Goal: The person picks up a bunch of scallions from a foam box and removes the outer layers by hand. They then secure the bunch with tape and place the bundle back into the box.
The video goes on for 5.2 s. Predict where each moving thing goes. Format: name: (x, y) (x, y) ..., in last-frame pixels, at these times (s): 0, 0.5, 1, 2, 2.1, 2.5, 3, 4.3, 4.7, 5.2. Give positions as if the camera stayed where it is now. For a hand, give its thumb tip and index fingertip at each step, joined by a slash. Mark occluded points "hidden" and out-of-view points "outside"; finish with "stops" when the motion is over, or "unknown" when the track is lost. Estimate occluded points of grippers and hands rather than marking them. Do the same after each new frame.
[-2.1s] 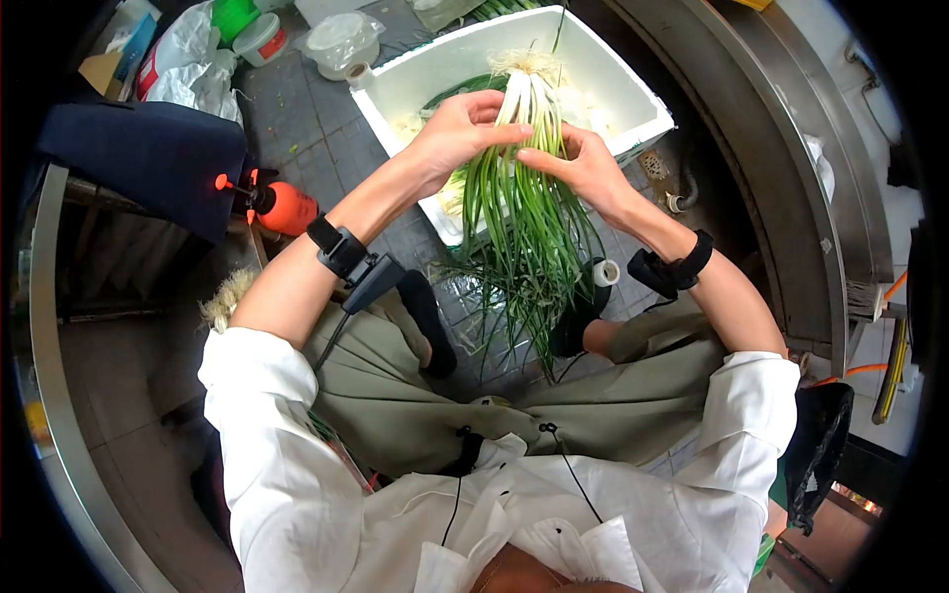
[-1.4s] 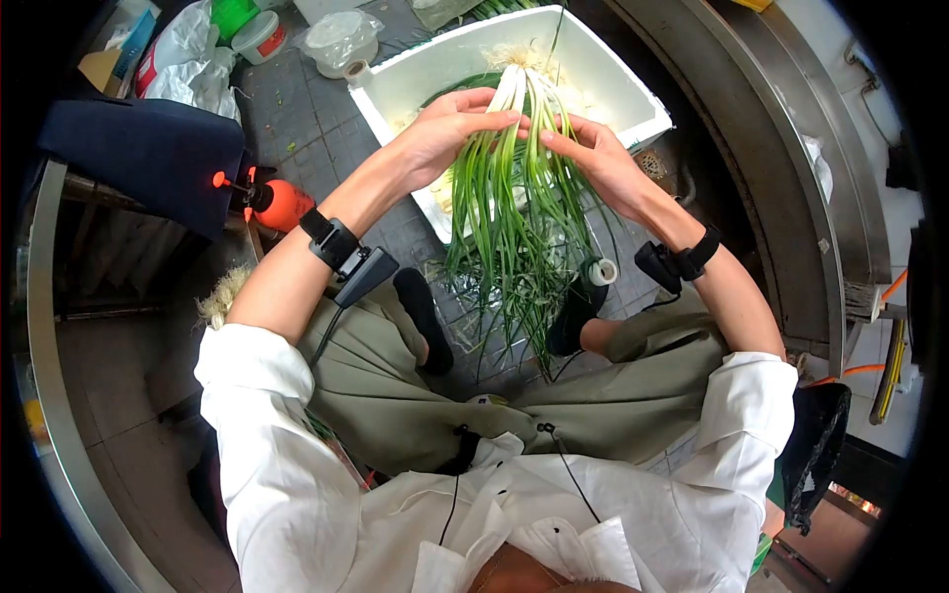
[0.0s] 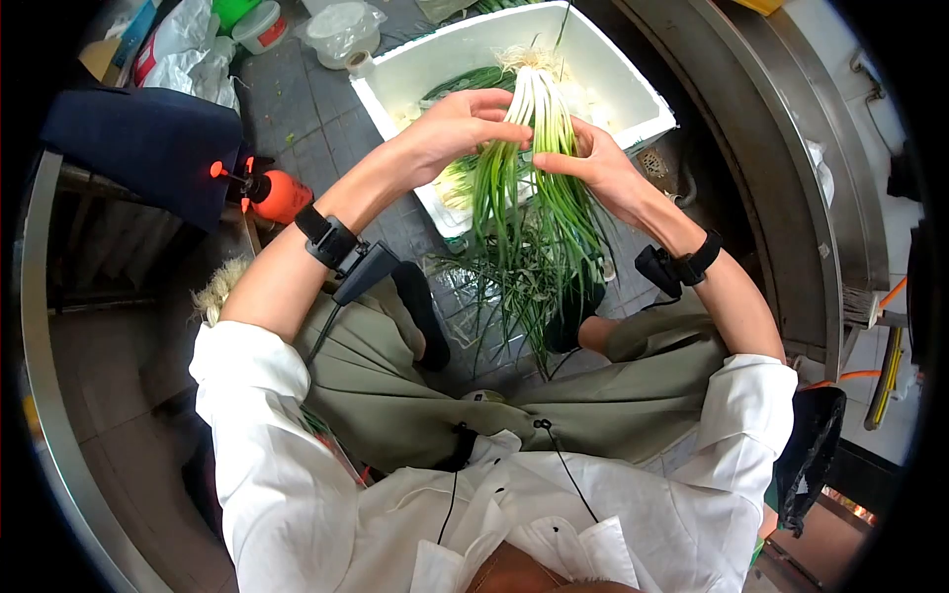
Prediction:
bunch of scallions: (537, 170) (532, 173) (540, 169) (523, 158) (524, 158) (512, 155) (506, 157) (512, 148) (511, 169) (519, 172)
left hand: (530, 131)/(531, 108) (527, 147)/(532, 117) (526, 133)/(530, 111) (534, 129)/(537, 102) (538, 130)/(539, 104) (520, 123)/(527, 101) (523, 123)/(531, 107) (524, 119)/(517, 98) (539, 142)/(528, 127) (543, 143)/(528, 134)
right hand: (537, 155)/(531, 123) (544, 145)/(538, 114) (554, 144)/(549, 112) (545, 132)/(544, 121) (546, 132)/(546, 123) (548, 137)/(550, 125) (540, 144)/(529, 137) (556, 192)/(556, 172) (549, 128)/(550, 137) (571, 107)/(579, 101)

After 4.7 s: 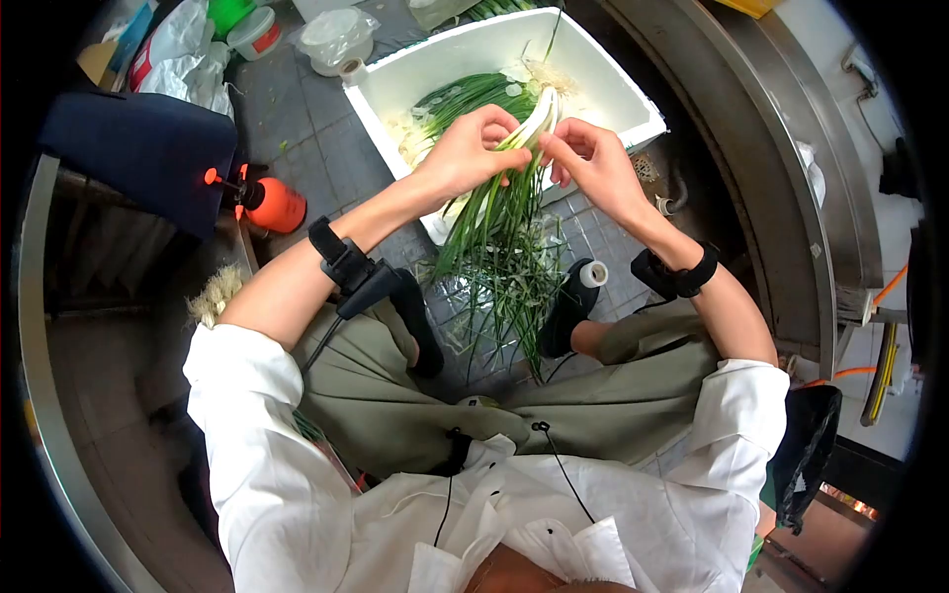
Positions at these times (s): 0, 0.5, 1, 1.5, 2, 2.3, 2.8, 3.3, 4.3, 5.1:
bunch of scallions: (504, 178) (513, 181) (511, 193) (514, 195) (507, 196) (508, 203) (511, 212) (500, 183) (544, 181) (512, 176)
left hand: (532, 152)/(521, 136) (536, 152)/(521, 143) (542, 174)/(525, 161) (548, 174)/(533, 161) (540, 172)/(524, 162) (541, 183)/(525, 168) (543, 190)/(525, 172) (527, 156)/(512, 143) (527, 128)/(520, 111) (528, 123)/(530, 104)
right hand: (541, 137)/(543, 146) (564, 117)/(571, 110) (571, 129)/(576, 122) (588, 117)/(598, 110) (581, 125)/(579, 110) (589, 131)/(588, 119) (581, 118)/(589, 114) (586, 212)/(576, 200) (572, 117)/(560, 103) (553, 155)/(555, 147)

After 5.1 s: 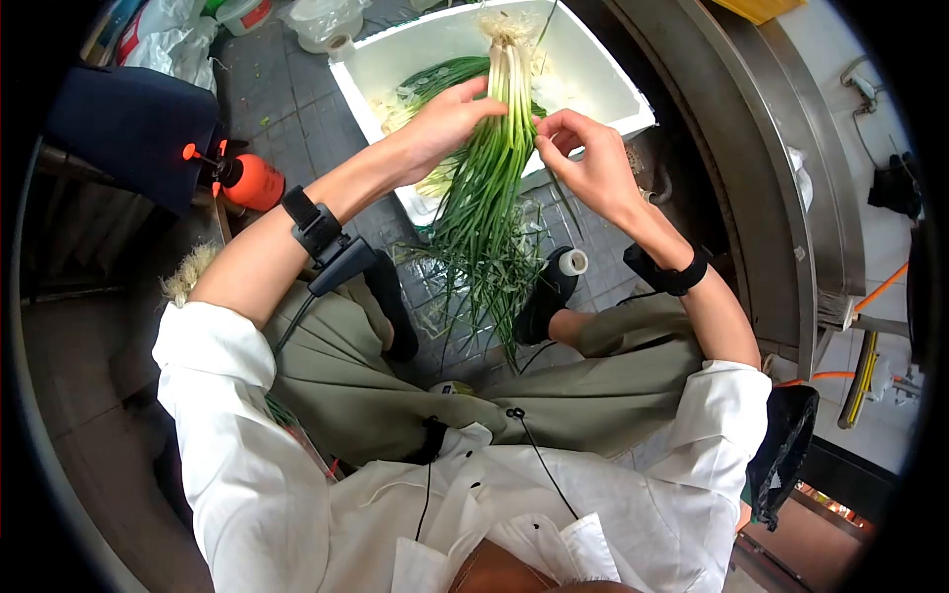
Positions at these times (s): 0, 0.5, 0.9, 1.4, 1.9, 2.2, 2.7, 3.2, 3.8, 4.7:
bunch of scallions: (497, 156) (482, 170) (484, 181) (477, 190) (482, 152) (494, 171) (504, 166) (495, 168) (494, 165) (521, 175)
left hand: (517, 102)/(519, 84) (525, 146)/(519, 121) (536, 161)/(529, 141) (523, 181)/(513, 160) (497, 85)/(518, 100) (528, 133)/(530, 143) (518, 113)/(530, 117) (514, 109)/(514, 112) (505, 106)/(503, 103) (533, 132)/(531, 125)
right hand: (540, 137)/(543, 130) (552, 127)/(554, 119) (544, 127)/(547, 116) (645, 65)/(643, 64) (542, 173)/(543, 155) (548, 104)/(557, 91) (536, 135)/(538, 135) (536, 134)/(534, 139) (524, 145)/(531, 139) (552, 113)/(551, 108)

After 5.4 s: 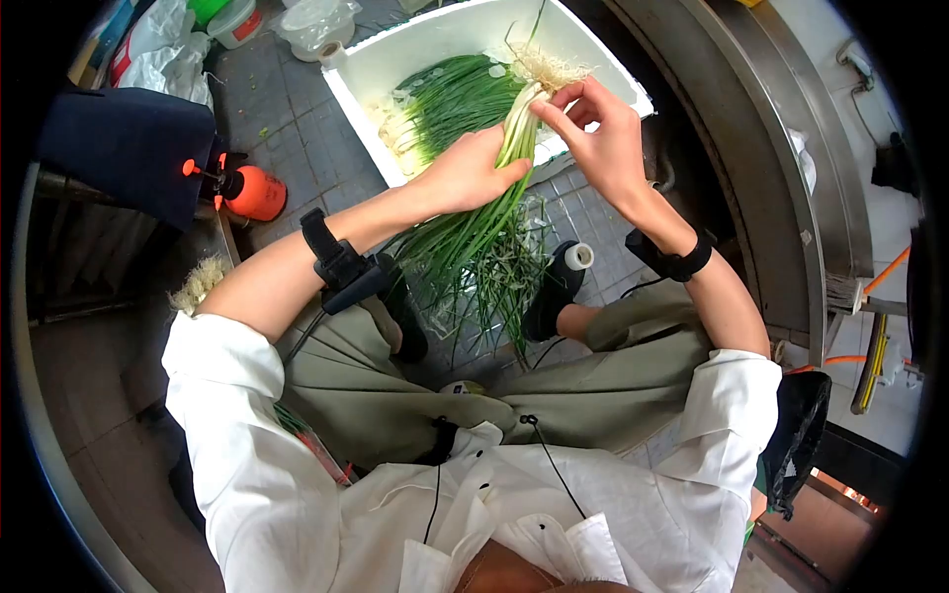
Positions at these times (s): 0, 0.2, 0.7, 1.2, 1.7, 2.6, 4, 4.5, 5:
bunch of scallions: (492, 196) (486, 195) (496, 162) (509, 150) (521, 144) (486, 160) (492, 188) (474, 174) (466, 172)
roll of white tape: (578, 256) (578, 256) (578, 256) (578, 256) (578, 256) (578, 256) (570, 204) (567, 181) (532, 194)
left hand: (529, 161)/(523, 142) (527, 162)/(520, 141) (542, 138)/(542, 132) (548, 162)/(565, 135) (551, 130)/(569, 105) (531, 112)/(512, 128) (553, 180)/(544, 175) (533, 153)/(529, 149) (519, 146)/(519, 141)
right hand: (538, 105)/(557, 99) (547, 100)/(555, 103) (557, 103)/(545, 104) (539, 81)/(539, 94) (597, 58)/(575, 57) (582, 166)/(582, 163) (597, 218)/(583, 205) (569, 166)/(554, 159) (545, 146)/(515, 158)

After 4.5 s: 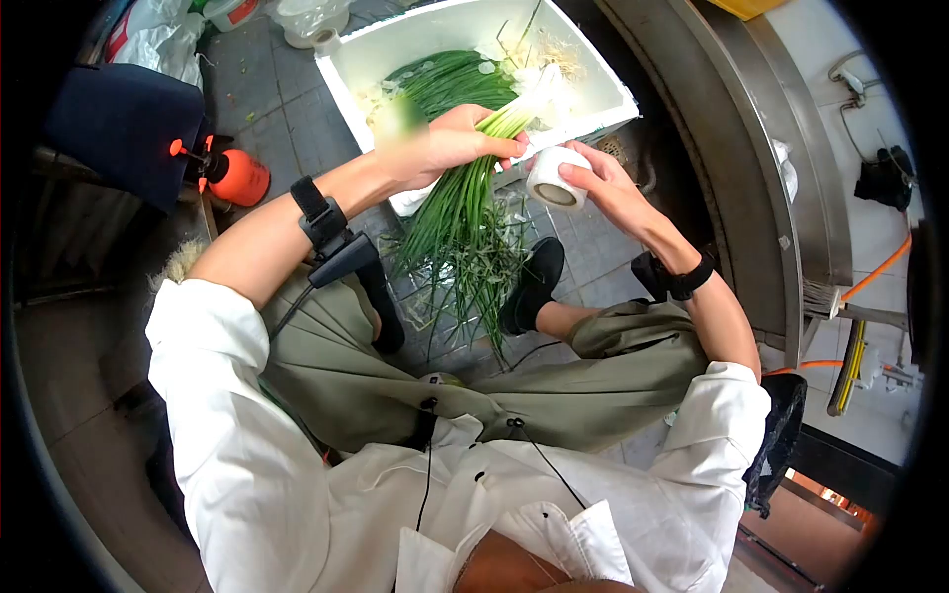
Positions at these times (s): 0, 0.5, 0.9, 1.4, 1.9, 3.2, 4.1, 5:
bunch of scallions: (470, 166) (463, 164) (458, 145) (485, 174) (471, 167) (463, 151) (487, 172) (461, 166)
roll of white tape: (559, 178) (526, 188) (542, 181) (548, 171) (550, 151) (557, 164) (551, 161) (545, 181)
left hand: (529, 149)/(524, 145) (516, 141)/(516, 137) (506, 120)/(509, 115) (542, 163)/(525, 137) (524, 137)/(517, 126) (519, 105)/(517, 121) (528, 129)/(527, 144) (506, 155)/(486, 131)
right hand: (563, 163)/(547, 156) (542, 143)/(510, 153) (555, 134)/(519, 161) (574, 117)/(515, 151) (532, 172)/(549, 150) (547, 153)/(552, 135) (540, 153)/(546, 151) (537, 174)/(524, 171)

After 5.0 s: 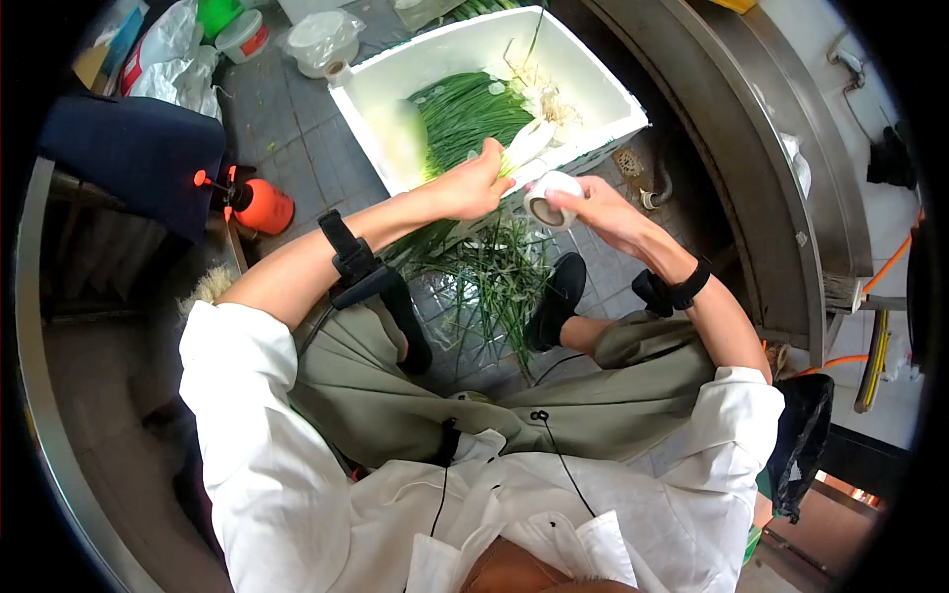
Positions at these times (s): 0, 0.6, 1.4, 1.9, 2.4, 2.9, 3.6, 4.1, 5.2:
bunch of scallions: (474, 190) (485, 228) (458, 184) (464, 182) (482, 176) (475, 195) (451, 189) (420, 155) (432, 154)
roll of white tape: (553, 200) (543, 180) (532, 174) (531, 194) (541, 165) (552, 161) (508, 121) (495, 149) (513, 152)
left hand: (516, 177)/(496, 154) (523, 227)/(523, 215) (514, 175)/(504, 180) (514, 165)/(509, 174) (515, 159)/(512, 140) (522, 195)/(525, 183) (463, 210)/(481, 177) (465, 145)/(463, 138) (474, 163)/(478, 149)
right hand: (545, 194)/(534, 191) (551, 155)/(520, 166) (516, 180)/(517, 160) (516, 189)/(516, 197) (520, 154)/(512, 151) (559, 118)/(520, 134) (532, 143)/(494, 128) (474, 154)/(481, 134) (500, 168)/(509, 143)

